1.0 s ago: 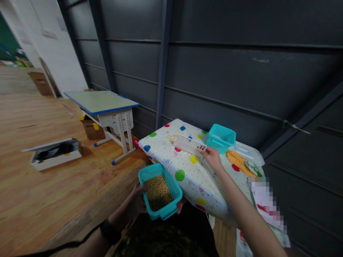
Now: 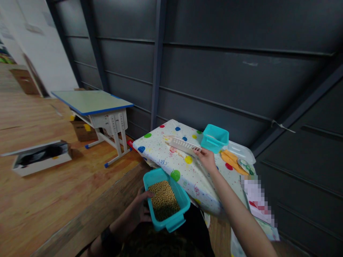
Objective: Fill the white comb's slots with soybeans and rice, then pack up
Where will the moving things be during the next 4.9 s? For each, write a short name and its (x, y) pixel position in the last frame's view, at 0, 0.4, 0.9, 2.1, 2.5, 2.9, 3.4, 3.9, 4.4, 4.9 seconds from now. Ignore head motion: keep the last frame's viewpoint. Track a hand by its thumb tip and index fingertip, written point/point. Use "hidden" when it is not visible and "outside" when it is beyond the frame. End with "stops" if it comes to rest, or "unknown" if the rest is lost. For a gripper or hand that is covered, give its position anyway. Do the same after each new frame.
teal container of soybeans: (166, 199) (166, 200) (166, 200) (161, 193) stops

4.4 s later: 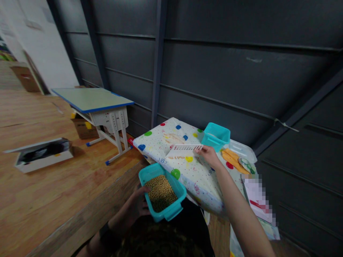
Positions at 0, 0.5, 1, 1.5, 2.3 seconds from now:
white slotted comb: (184, 151) (184, 151) (184, 152) (184, 157) (199, 153)
left hand: (152, 188)/(150, 181) (152, 188)/(150, 179) (153, 187)/(150, 182) (156, 186)/(149, 182) (159, 185)/(151, 179)
right hand: (193, 150)/(196, 153) (195, 150)/(197, 153) (193, 152)/(197, 155) (193, 162)/(191, 164) (209, 159)/(206, 159)

